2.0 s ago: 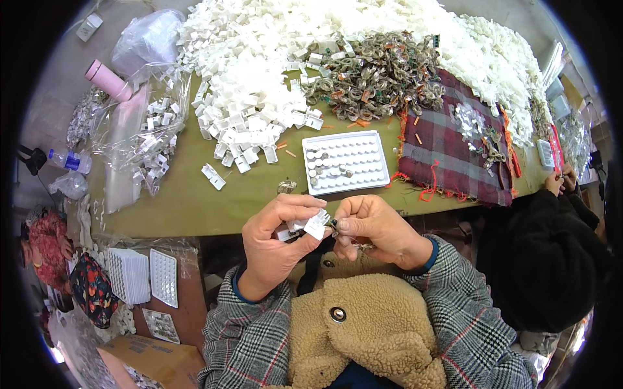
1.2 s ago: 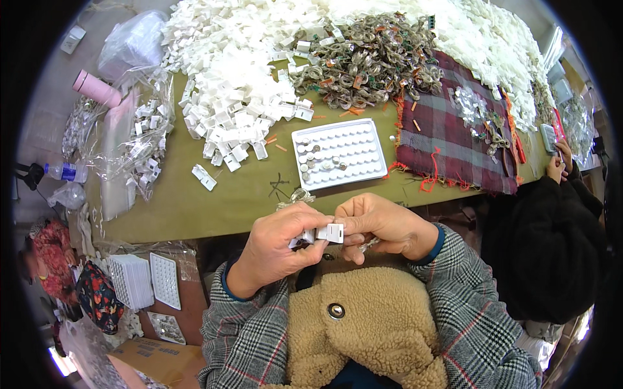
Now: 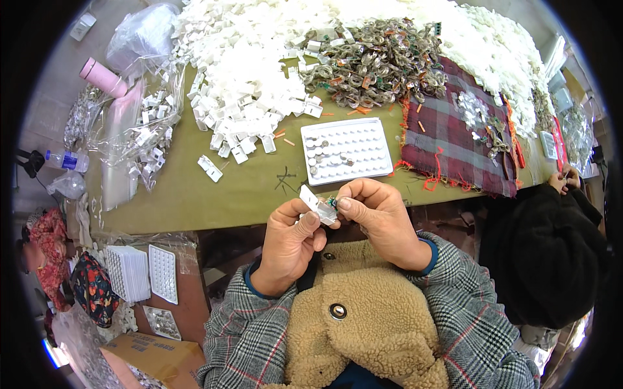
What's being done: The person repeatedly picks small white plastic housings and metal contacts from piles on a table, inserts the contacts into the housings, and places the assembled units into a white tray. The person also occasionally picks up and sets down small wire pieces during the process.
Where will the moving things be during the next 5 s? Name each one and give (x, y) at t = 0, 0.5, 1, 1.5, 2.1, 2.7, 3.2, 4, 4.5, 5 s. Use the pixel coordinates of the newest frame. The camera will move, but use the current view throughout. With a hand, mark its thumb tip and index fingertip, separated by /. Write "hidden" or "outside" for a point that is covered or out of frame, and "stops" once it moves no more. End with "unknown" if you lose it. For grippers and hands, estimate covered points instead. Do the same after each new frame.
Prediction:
white hinged plastic housing: (318, 205) (317, 203) (307, 215) (305, 226) (310, 211) (321, 209) (304, 191) (310, 195) (304, 192) (296, 188)
coiled wire with green circuit board: (333, 204) (327, 212) (335, 212) (333, 227) (323, 228) (337, 232) (322, 209) hidden hidden (318, 199)
white plastic housing with green insert: hidden hidden (285, 229) (284, 240) (293, 231) (300, 224) (286, 205) (292, 215) (286, 215) (280, 201)
left hand: (311, 212)/(319, 209) (315, 212)/(321, 205) (318, 223)/(309, 208) (316, 231)/(305, 223) (300, 215)/(321, 206) (315, 219)/(323, 215) (294, 199)/(305, 195) (301, 206)/(312, 197) (303, 206)/(310, 204) (294, 195)/(303, 189)
right hand: (339, 204)/(337, 208) (337, 221)/(334, 207) (337, 225)/(331, 174) (337, 230)/(338, 224) (340, 225)/(341, 218) (359, 184)/(356, 177) (341, 162)/(335, 152) (325, 211)/(313, 202) (320, 211)/(305, 195) (334, 152)/(335, 144)

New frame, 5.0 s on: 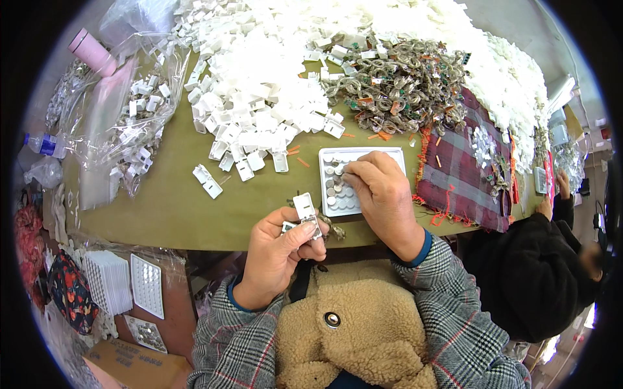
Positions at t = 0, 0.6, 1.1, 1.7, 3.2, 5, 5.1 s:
white hinged plastic housing: (308, 215) (317, 225) (309, 235) (338, 268) (449, 238) (309, 240) (306, 240)
coiled wire with green circuit board: (331, 230) (328, 254) hidden hidden hidden hidden hidden
white plastic housing with green insert: (289, 228) (293, 249) (288, 258) (312, 266) (442, 228) (283, 244) (279, 243)
left hand: (306, 224)/(314, 216) (307, 241)/(316, 234) (307, 248)/(314, 240) (316, 262)/(339, 255) (453, 227)/(443, 231) (299, 236)/(310, 225) (295, 235)/(306, 224)
right hand: (349, 177)/(352, 169) (327, 248)/(326, 237) (332, 272)/(322, 254) (340, 279)/(338, 258) (465, 182)/(469, 177) (327, 238)/(321, 234) (324, 237)/(318, 232)

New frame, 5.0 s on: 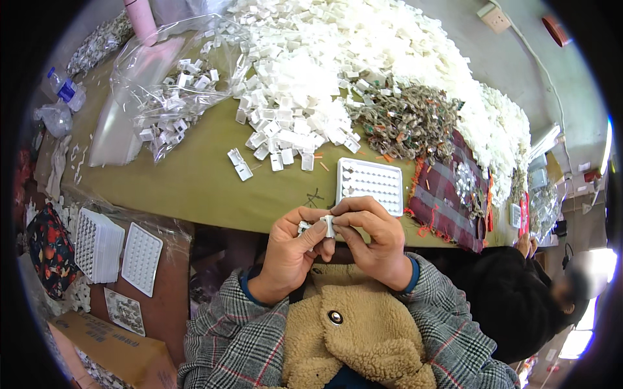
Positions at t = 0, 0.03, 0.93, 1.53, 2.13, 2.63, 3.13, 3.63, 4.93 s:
white plastic housing with green insert: (304, 229) (301, 227) (290, 235) (314, 233) (305, 218) hidden hidden hidden (355, 236)
white hinged plastic housing: hidden hidden (352, 142) (337, 239) (318, 209) (315, 209) (312, 211) (362, 217) (365, 228)
coiled wire with green circuit board: hidden hidden hidden hidden (373, 123) (424, 88) (414, 149) (390, 235) (379, 236)
left hand: (320, 222)/(329, 216) (317, 221)/(327, 214) (298, 205)/(307, 208) (338, 242)/(343, 239) (317, 217)/(326, 211) (315, 215)/(322, 210) (318, 221)/(318, 208) (370, 222)/(362, 211) (372, 243)/(369, 230)
right hand: (343, 227)/(341, 221) (341, 225)/(339, 219) (358, 145)/(361, 139) (366, 240)/(350, 229) (371, 124)/(374, 120) (429, 88)/(430, 86) (399, 189)/(397, 184) (393, 240)/(388, 240) (385, 245)/(381, 244)

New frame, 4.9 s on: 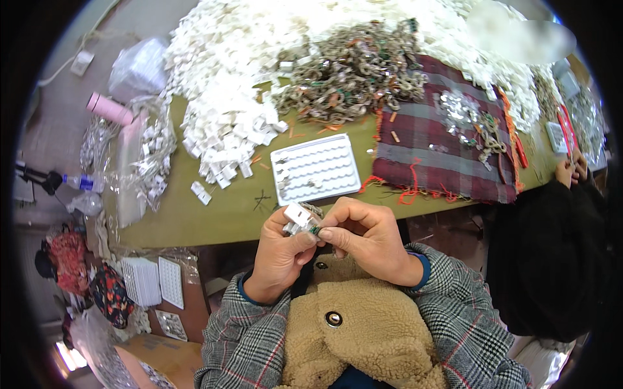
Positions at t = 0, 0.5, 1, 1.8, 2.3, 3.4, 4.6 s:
white plastic housing with green insert: (290, 229) (278, 236) (273, 234) hidden hidden (276, 244) (240, 226)
white hinged plastic housing: (301, 218) (286, 219) (284, 218) (270, 232) (280, 231) (295, 227) (254, 208)
coiled wire with green circuit board: (315, 224) (297, 228) (296, 221) (285, 221) (294, 224) hidden (267, 221)
left hand: (312, 232)/(311, 217) (282, 229)/(295, 219) (299, 232)/(293, 223) (286, 239)/(270, 227) (288, 234)/(282, 227) (287, 239)/(298, 229) (246, 218)/(255, 213)
right hand: (325, 232)/(323, 231) (308, 240)/(301, 228) (313, 239)/(296, 223) (309, 243)/(311, 235) (318, 237)/(318, 232) (315, 247)/(308, 241) (305, 189)/(296, 178)

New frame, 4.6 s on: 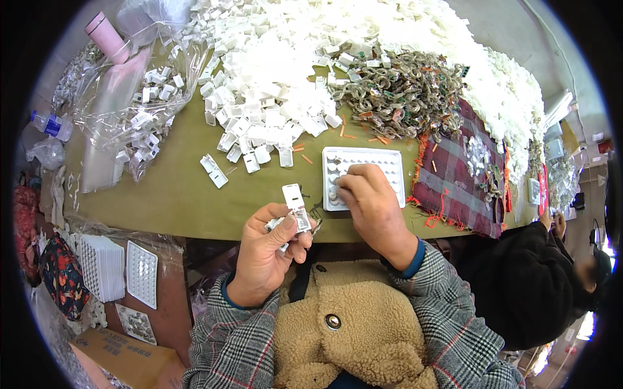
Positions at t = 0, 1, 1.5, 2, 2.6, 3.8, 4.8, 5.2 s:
white plastic housing with green insert: (274, 226) (299, 250) (293, 242) (297, 229) (299, 227) (317, 220) (281, 241) (285, 222)
white hinged plastic housing: (297, 207) (321, 226) (313, 219) (315, 209) (321, 217) (331, 185) (292, 198) (305, 206)
coiled wire with green circuit board: (312, 225) hidden hidden hidden (343, 242) (347, 211) (317, 221) (323, 212)
silver button battery: hidden hidden hidden hidden (372, 195) (398, 189) (368, 208) (354, 216)
left hand: (286, 218)/(296, 213) (310, 240)/(321, 231) (308, 232)/(314, 229) (316, 224)/(318, 221) (318, 222)/(323, 222) (321, 186)/(332, 190) (280, 202)/(294, 198) (306, 219)/(310, 204)
right hand: (347, 195)/(344, 183) (340, 250)/(330, 242) (329, 259)/(321, 238) (330, 252)/(334, 210) (384, 198)/(379, 184) (398, 193)/(398, 184) (332, 241)/(330, 232) (357, 228)/(356, 219)

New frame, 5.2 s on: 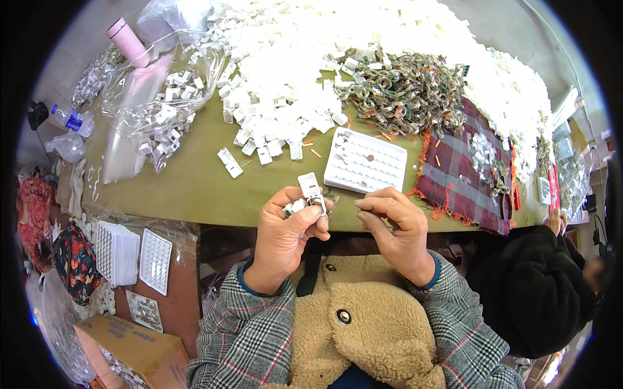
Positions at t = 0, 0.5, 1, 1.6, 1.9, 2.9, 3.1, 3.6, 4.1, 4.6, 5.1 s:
white plastic housing with green insert: (293, 208) (306, 209) (311, 220) (303, 209) (301, 201) (300, 215) (300, 212) (320, 226) (349, 225) (375, 224) (366, 225)
white hinged plastic housing: (312, 194) (331, 194) (335, 202) (323, 198) (321, 188) (322, 196) (320, 192) (342, 229) (362, 244) (384, 235) (378, 237)
coiled wire with green circuit board: (329, 199) hidden hidden (338, 219) (340, 207) hidden hidden (340, 262) (371, 247) (398, 233) (390, 231)
silver button battery: (358, 203) (339, 196) hidden hidden hidden hidden hidden hidden hidden hidden hidden
left hand: (313, 205)/(317, 193) (325, 206)/(330, 193) (328, 221)/(329, 207) (323, 208)/(322, 206) (317, 196)/(320, 195) (315, 204)/(318, 200) (318, 208)/(321, 201) (326, 218)/(342, 216) (354, 221)/(362, 226) (382, 221)/(378, 226) (374, 225)/(371, 228)
right hand: (361, 216)/(360, 207) (347, 207)/(345, 194) (347, 218)/(348, 209) (382, 172)/(380, 156) (374, 164)/(373, 155) (320, 232)/(323, 206) (336, 225)/(332, 206) (339, 231)/(341, 215) (372, 253)/(378, 235) (467, 191)/(470, 187) (455, 181)/(455, 178)

